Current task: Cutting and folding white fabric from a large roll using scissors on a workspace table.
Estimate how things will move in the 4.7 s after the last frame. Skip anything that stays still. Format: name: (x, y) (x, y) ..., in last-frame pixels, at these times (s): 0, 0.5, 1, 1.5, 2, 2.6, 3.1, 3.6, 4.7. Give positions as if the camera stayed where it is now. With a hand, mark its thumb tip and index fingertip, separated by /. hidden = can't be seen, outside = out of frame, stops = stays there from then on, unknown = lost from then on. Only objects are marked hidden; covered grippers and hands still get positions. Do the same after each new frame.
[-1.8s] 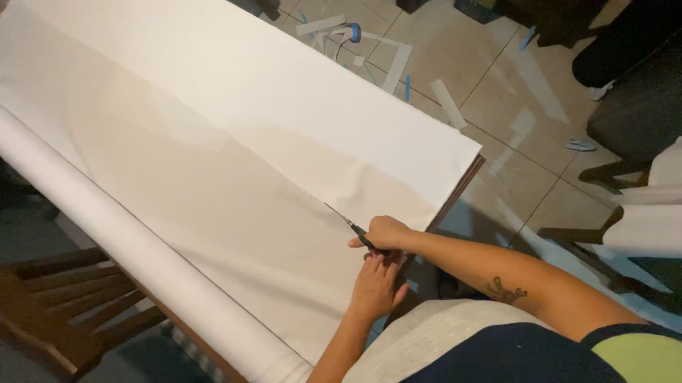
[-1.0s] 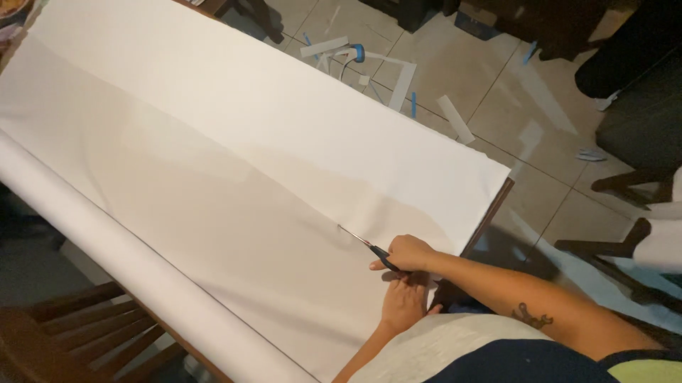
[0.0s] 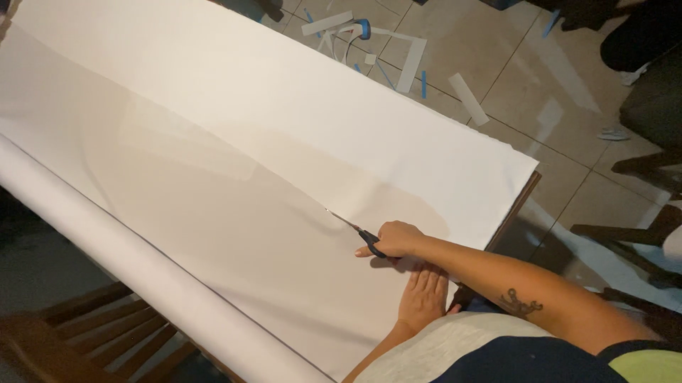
black-handled scissors: (362, 233) (356, 227) (347, 223) (335, 216) (332, 215) (323, 209) (319, 205) (302, 199) (281, 192)
left hand: (460, 307)/(443, 271) (461, 307)/(445, 265) (461, 306)/(444, 266) (460, 306)/(444, 268) (449, 297)/(442, 266) (407, 249)/(393, 252) (405, 246)/(394, 241) (400, 251)/(395, 231) (399, 258)/(393, 237)
right hand: (355, 255)/(389, 258) (354, 249)/(382, 252) (343, 241)/(370, 250) (329, 236)/(359, 237) (327, 233)/(353, 237) (314, 231)/(347, 235) (309, 227)/(340, 233) (294, 217)/(325, 222) (273, 210)/(303, 215)

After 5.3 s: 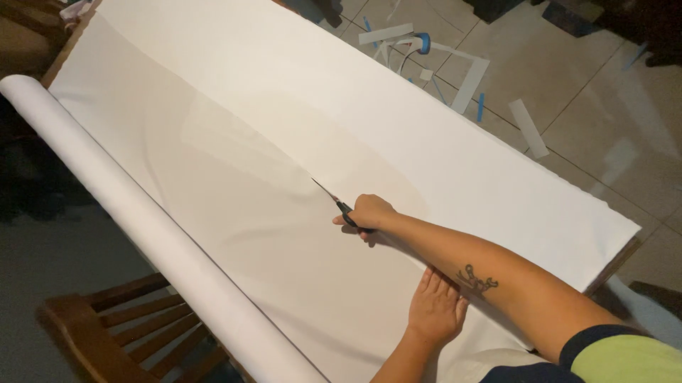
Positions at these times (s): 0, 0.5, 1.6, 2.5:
black-handled scissors: (341, 205) (332, 198) (310, 183) (290, 167)
right hand: (335, 223)/(359, 228) (323, 214)/(350, 221) (302, 198)/(327, 204) (281, 182)/(307, 179)

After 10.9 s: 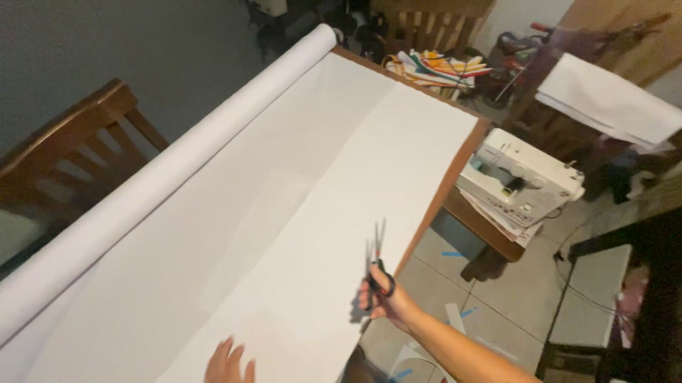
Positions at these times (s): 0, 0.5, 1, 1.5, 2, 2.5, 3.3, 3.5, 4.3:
black-handled scissors: (376, 269) (281, 227) (284, 217) (284, 218) (288, 213) (290, 205) (295, 195) (295, 196) (302, 188)
left hand: (258, 341)/(248, 327) (280, 244)/(277, 222) (292, 247)/(279, 226) (286, 239)/(278, 223) (281, 235)/(277, 217) (279, 230)/(277, 215) (280, 230)/(282, 219) (280, 237)/(280, 221) (280, 247)/(278, 226)
right hand: (372, 269)/(361, 291) (273, 215)/(270, 240) (278, 211)/(263, 230) (276, 210)/(265, 230) (279, 208)/(271, 214) (282, 199)/(277, 214) (284, 190)/(282, 206) (286, 187)/(283, 204) (291, 185)/(287, 198)

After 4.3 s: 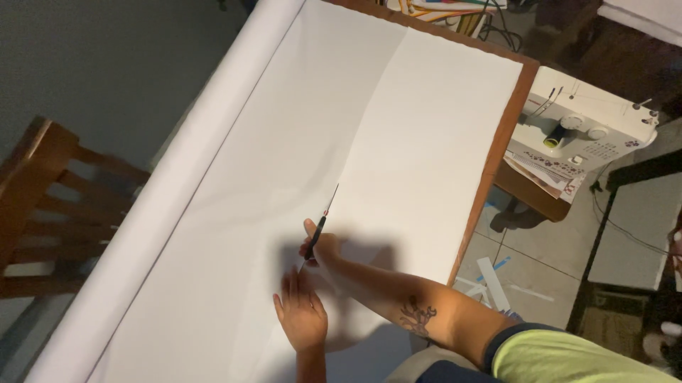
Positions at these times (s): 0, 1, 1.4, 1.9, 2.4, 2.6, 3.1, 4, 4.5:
black-handled scissors: (321, 223) (330, 204) (333, 197) (336, 191) (338, 186) (340, 180) (344, 176) (349, 165) (353, 154)
right hand: (306, 221)/(306, 243) (315, 199)/(316, 223) (318, 193)/(320, 218) (322, 189)/(323, 213) (325, 180)/(325, 204) (327, 174)/(328, 200) (330, 172)/(333, 195) (335, 158)/(337, 182) (339, 148)/(340, 174)

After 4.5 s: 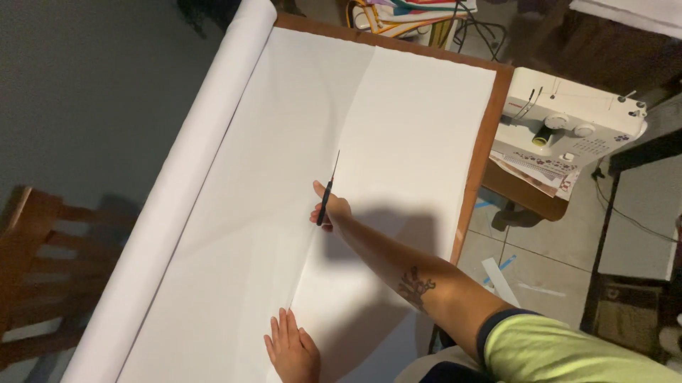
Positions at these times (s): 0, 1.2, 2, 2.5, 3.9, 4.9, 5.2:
black-handled scissors: (328, 188) (332, 187) (335, 171) (337, 164) (340, 159) (341, 147) (343, 142)
left hand: (299, 331)/(288, 312) (344, 248)/(319, 231) (336, 244)/(330, 216) (344, 234)/(327, 211) (347, 224)/(325, 206) stops
right hand: (313, 183)/(318, 209) (318, 181)/(322, 203) (321, 167)/(326, 189) (322, 160)/(326, 184) (324, 153)/(323, 179) (327, 142)/(329, 168) (328, 138)/(330, 163)

